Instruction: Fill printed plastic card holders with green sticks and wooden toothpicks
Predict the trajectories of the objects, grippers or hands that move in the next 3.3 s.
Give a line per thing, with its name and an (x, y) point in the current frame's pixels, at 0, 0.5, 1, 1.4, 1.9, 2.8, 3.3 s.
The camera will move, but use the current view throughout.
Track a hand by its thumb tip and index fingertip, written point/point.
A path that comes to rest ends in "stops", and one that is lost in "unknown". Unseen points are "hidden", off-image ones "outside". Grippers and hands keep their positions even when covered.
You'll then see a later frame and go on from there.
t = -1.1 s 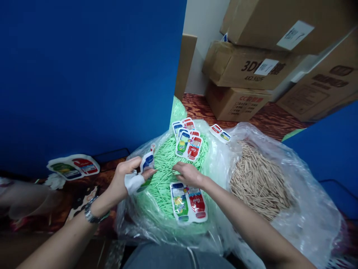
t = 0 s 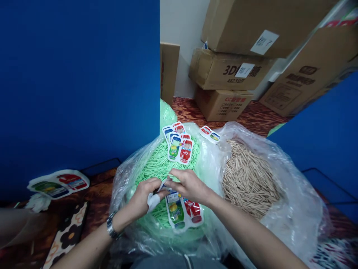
soda-can printed plastic pouch: (162, 185) (167, 180) (175, 187) (174, 190) (175, 191) (180, 180) (178, 182)
small bunch of green sticks: (171, 177) (186, 170) (200, 162) (193, 170) (187, 174) hidden hidden
left hand: (168, 191)/(164, 197) (166, 189)/(158, 195) (172, 195)/(168, 199) (173, 194)/(170, 198) (175, 194)/(173, 197) (171, 186)/(171, 179) (175, 184)/(171, 181)
right hand: (167, 183)/(171, 182) (180, 173)/(178, 172) (199, 159)/(196, 160) (192, 166)/(189, 165) (189, 168)/(186, 167) (193, 174)/(194, 173) (193, 176)/(193, 174)

